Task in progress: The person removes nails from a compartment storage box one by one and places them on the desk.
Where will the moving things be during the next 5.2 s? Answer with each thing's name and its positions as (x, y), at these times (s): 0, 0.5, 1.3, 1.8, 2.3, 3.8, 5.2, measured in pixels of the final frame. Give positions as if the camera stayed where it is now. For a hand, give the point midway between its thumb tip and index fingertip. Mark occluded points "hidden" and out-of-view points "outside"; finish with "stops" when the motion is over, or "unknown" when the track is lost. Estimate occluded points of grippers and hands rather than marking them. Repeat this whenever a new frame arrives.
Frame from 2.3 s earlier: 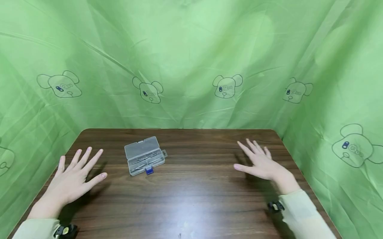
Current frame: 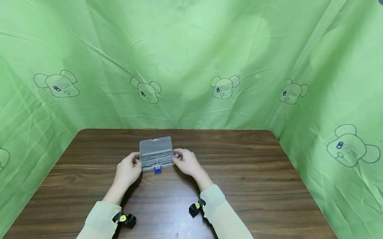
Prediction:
clear plastic storage box with blue latch: (157, 155) (173, 150) (189, 152) stops
left hand: (137, 158) (155, 153) (172, 155) (175, 158) stops
right hand: (171, 155) (188, 152) (203, 157) (204, 157) (203, 157) (192, 148) (185, 157)

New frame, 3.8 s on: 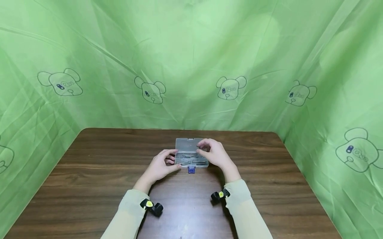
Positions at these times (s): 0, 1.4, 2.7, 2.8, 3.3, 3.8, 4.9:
thin metal nail: hidden hidden hidden hidden (194, 156) (197, 152) (219, 151)
right hand: (196, 150) (190, 159) (190, 160) (190, 160) (192, 157) (193, 150) (216, 144)

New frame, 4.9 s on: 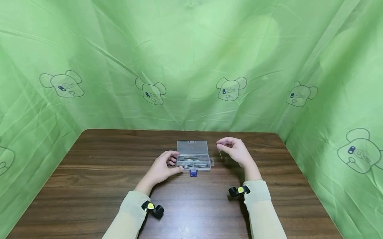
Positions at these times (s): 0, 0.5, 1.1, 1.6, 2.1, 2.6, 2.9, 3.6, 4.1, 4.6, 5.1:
right hand: (216, 145) (221, 147) (220, 151) (218, 153) (218, 153) (219, 153) (220, 152) (215, 146) (196, 150) (192, 157) (192, 158)

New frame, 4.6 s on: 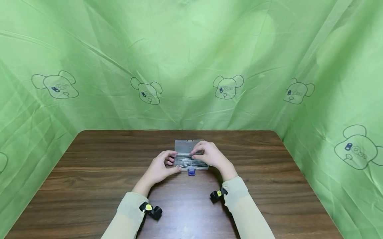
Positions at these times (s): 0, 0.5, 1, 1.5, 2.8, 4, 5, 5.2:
thin metal nail: hidden hidden hidden hidden hidden (193, 153) (209, 145) (214, 145)
right hand: (190, 157) (190, 158) (189, 159) (188, 160) (189, 163) (190, 152) (206, 143) (211, 141)

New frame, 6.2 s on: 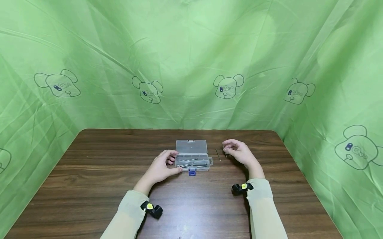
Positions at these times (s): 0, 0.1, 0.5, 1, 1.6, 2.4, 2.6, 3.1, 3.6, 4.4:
right hand: (223, 147) (222, 148) (222, 150) (223, 151) (222, 151) (222, 152) (222, 151) (219, 145) (204, 142) (188, 153)

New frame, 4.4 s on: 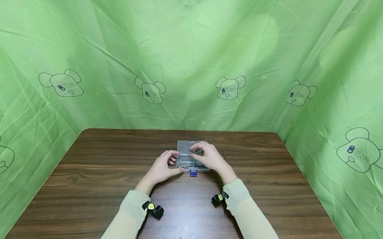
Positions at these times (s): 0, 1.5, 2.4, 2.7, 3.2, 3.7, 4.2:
thin metal nail: hidden hidden hidden hidden (196, 156) (204, 149) (220, 141)
right hand: (189, 154) (195, 160) (195, 161) (195, 161) (196, 158) (205, 150) (221, 142)

